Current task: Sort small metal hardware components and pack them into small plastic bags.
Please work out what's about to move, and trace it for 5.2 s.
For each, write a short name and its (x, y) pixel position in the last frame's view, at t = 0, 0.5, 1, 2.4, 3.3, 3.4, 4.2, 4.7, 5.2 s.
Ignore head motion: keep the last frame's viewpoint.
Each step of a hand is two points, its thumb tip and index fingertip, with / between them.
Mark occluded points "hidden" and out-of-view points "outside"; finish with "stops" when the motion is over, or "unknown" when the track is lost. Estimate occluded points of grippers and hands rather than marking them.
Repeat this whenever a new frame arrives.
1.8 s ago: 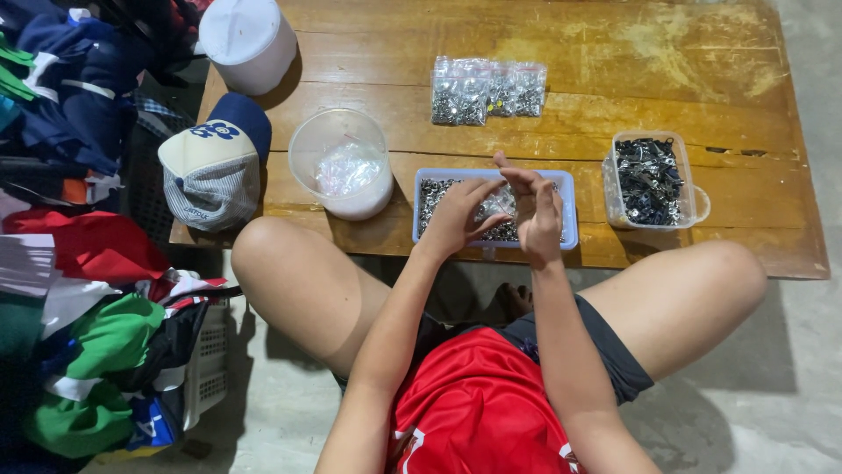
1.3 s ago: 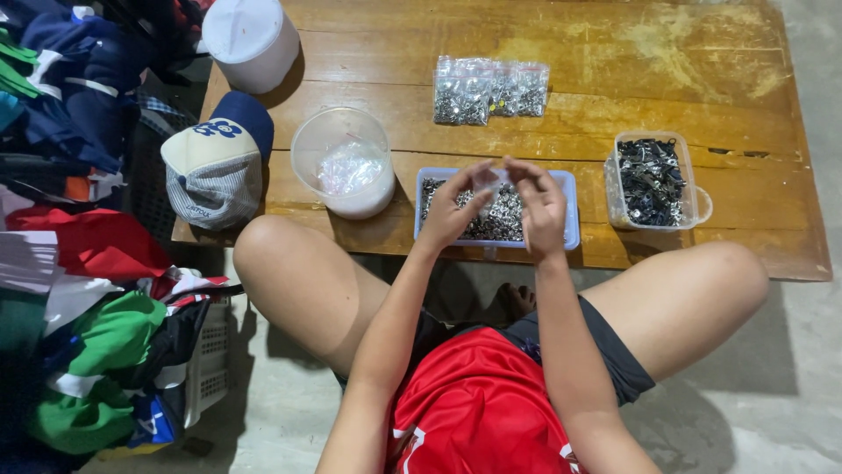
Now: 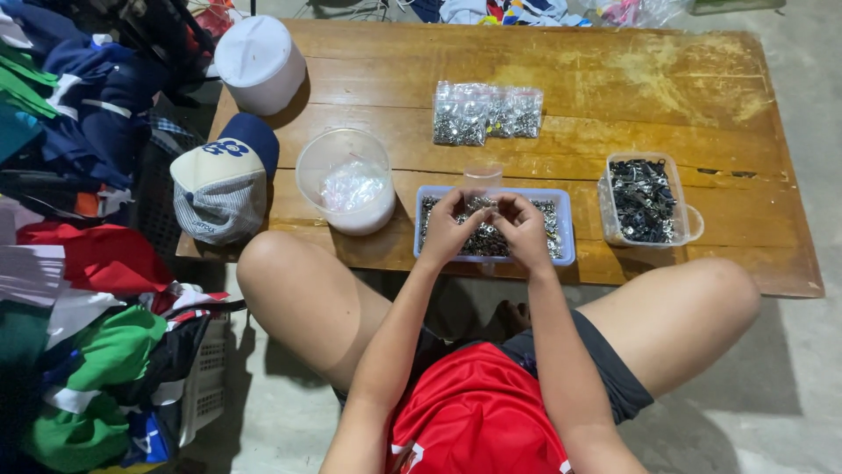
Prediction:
small clear zip bag of metal parts: (482, 195) (474, 191) (470, 213) (455, 203) (497, 215) (498, 216) (498, 217) (472, 219) (489, 192)
handful of small silver metal parts: hidden hidden hidden (493, 223) (535, 208) (534, 206) (525, 212) (484, 212) hidden
left hand: (490, 210)/(484, 192) (479, 201)/(478, 186) (444, 205)/(480, 173) (461, 196)/(472, 175) (511, 224)/(501, 196) (510, 225)/(504, 198) (512, 226)/(503, 204) (480, 200)/(453, 209) (487, 203)/(484, 199)
right hand: (487, 213)/(489, 196) (481, 214)/(484, 202) (484, 224)/(481, 214) (487, 224)/(475, 214) (560, 188)/(542, 181) (566, 189)/(542, 179) (565, 198)/(527, 178) (467, 243)/(471, 195) (487, 217)/(492, 195)

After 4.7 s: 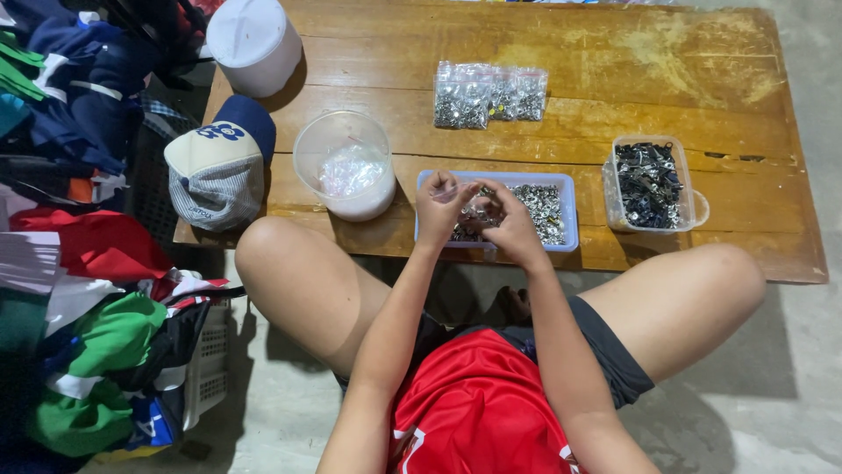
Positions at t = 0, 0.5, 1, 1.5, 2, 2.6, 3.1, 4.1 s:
small clear zip bag of metal parts: (471, 204) (488, 176) (513, 134) (518, 99) (515, 106) (496, 106) stops
left hand: (480, 184)/(452, 194) (487, 188)/(484, 184) (476, 176)/(474, 170) (470, 172)/(469, 170) (471, 175)/(470, 173) (471, 178)/(471, 175) (344, 160)/(345, 143) (392, 157)/(399, 147)
right hand: (466, 229)/(471, 179) (487, 202)/(492, 180) (513, 154)/(520, 148) (509, 109)/(520, 104) (504, 122)/(514, 109) (499, 122)/(499, 105) (581, 162)/(579, 146) (536, 195)/(535, 184)

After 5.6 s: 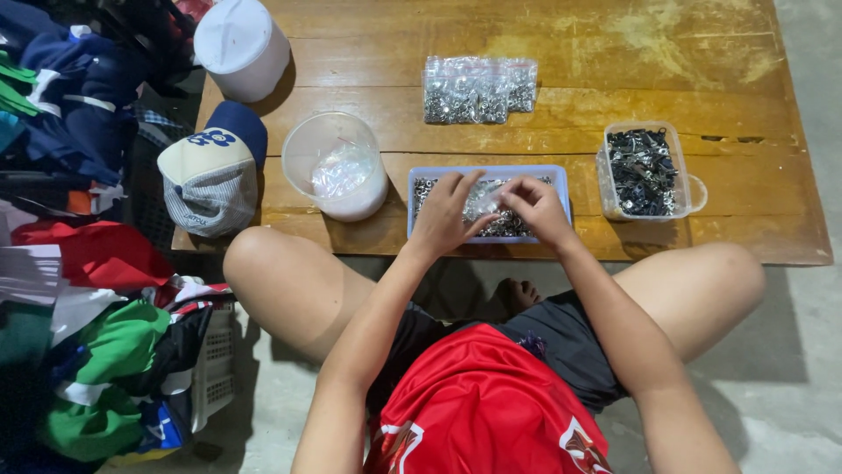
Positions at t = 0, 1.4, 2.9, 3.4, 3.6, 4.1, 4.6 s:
left hand: (495, 215)/(483, 168) (493, 217)/(487, 214) (490, 216)/(490, 210) (481, 211)/(480, 202) (480, 209)/(472, 202) (488, 210)/(482, 209) (495, 222)/(503, 185)
right hand: (502, 194)/(501, 196) (493, 206)/(503, 212) (492, 208)/(491, 208) (494, 208)/(494, 207) (487, 213)/(489, 209) (492, 210)/(492, 207) (499, 204)/(494, 207)

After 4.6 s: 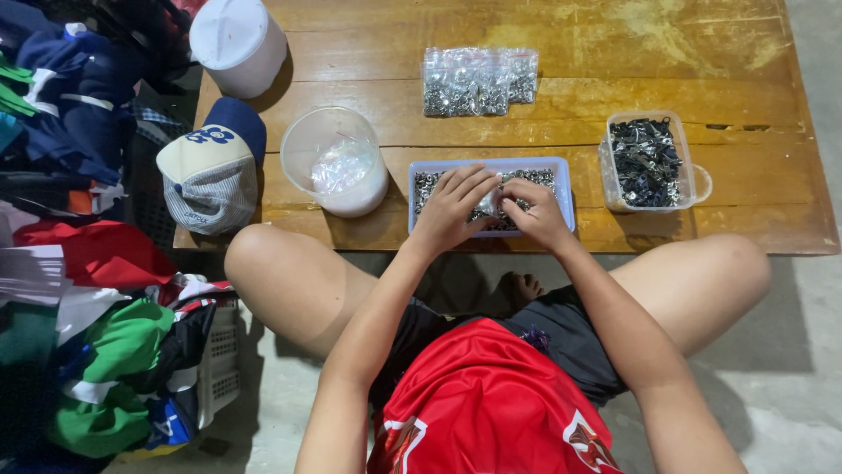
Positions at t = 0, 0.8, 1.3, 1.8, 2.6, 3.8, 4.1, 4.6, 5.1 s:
small clear zip bag: (489, 201) (490, 209) (490, 208) (498, 212) (485, 196) (483, 196) (481, 197) (432, 168) (444, 172)
left hand: (495, 216)/(501, 179) (498, 226)/(504, 190) (502, 217)/(507, 201) (502, 218)/(498, 218) (487, 209)/(495, 170) (489, 210)/(490, 170) (494, 208)/(493, 175) (435, 165)/(445, 144) (460, 175)/(455, 143)

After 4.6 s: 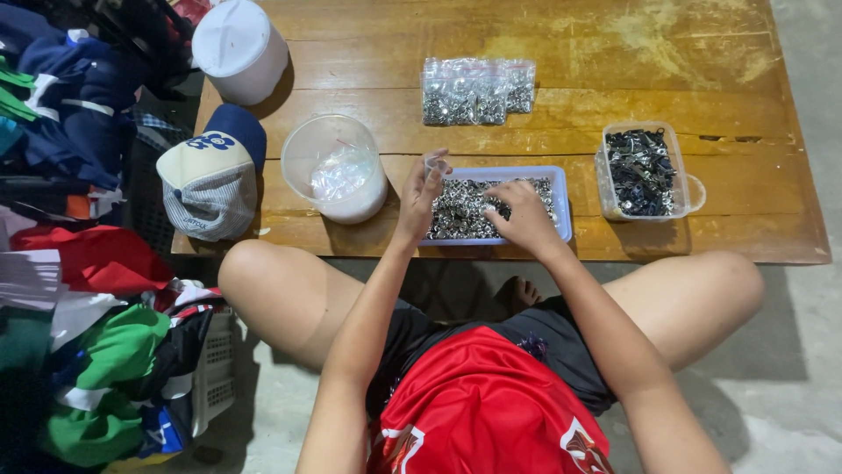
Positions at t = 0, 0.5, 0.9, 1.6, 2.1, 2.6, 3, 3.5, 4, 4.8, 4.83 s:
small clear zip bag: (432, 174) (443, 178) (450, 183) (482, 200) (481, 204) (408, 177) (402, 180) (409, 172) (442, 178) stops
left hand: (435, 171)/(445, 151) (460, 181)/(455, 150) (478, 189)/(466, 153) (489, 212)/(490, 177) (491, 217)/(493, 186) (392, 163)/(410, 140) (379, 165)/(398, 142) (395, 165)/(412, 144) (458, 182)/(451, 152) stops
right hand: (485, 212)/(485, 195) (492, 212)/(486, 204) (505, 201)/(497, 191) (506, 197)/(496, 191) (503, 202)/(485, 192) (467, 215)/(461, 204) (423, 237)/(418, 215) (475, 218)/(472, 207) (499, 202)/(490, 197) (488, 220)/(474, 198) (486, 220)/(471, 197)

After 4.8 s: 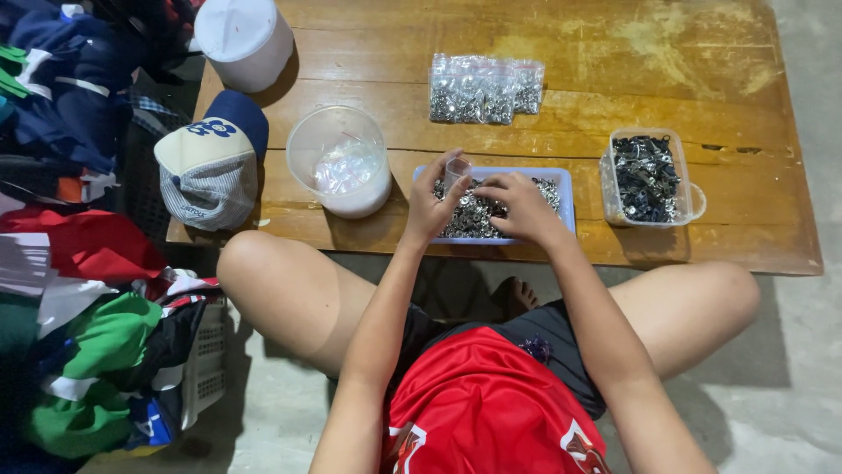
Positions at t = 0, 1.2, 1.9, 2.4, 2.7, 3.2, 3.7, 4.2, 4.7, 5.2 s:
small clear zip bag: (455, 175) (479, 190) (476, 193) (476, 193) (479, 189) (448, 175) (440, 168) (451, 172) (460, 173) (478, 186)
left hand: (472, 178)/(464, 148) (494, 202)/(490, 168) (491, 203)/(486, 172) (494, 202)/(490, 170) (490, 199)/(489, 170) (468, 175)/(466, 153) (446, 172)/(448, 147) (468, 181)/(458, 152) (480, 189)/(466, 150) (492, 199)/(487, 169)
right hand: (491, 219)/(477, 195) (500, 178)/(502, 167) (486, 190)/(483, 180) (488, 190)/(485, 181) (499, 182)/(492, 169) (491, 182)/(489, 173) (475, 200)/(476, 186) (480, 206)/(473, 194) (485, 188)/(480, 189) (511, 173)/(509, 174)

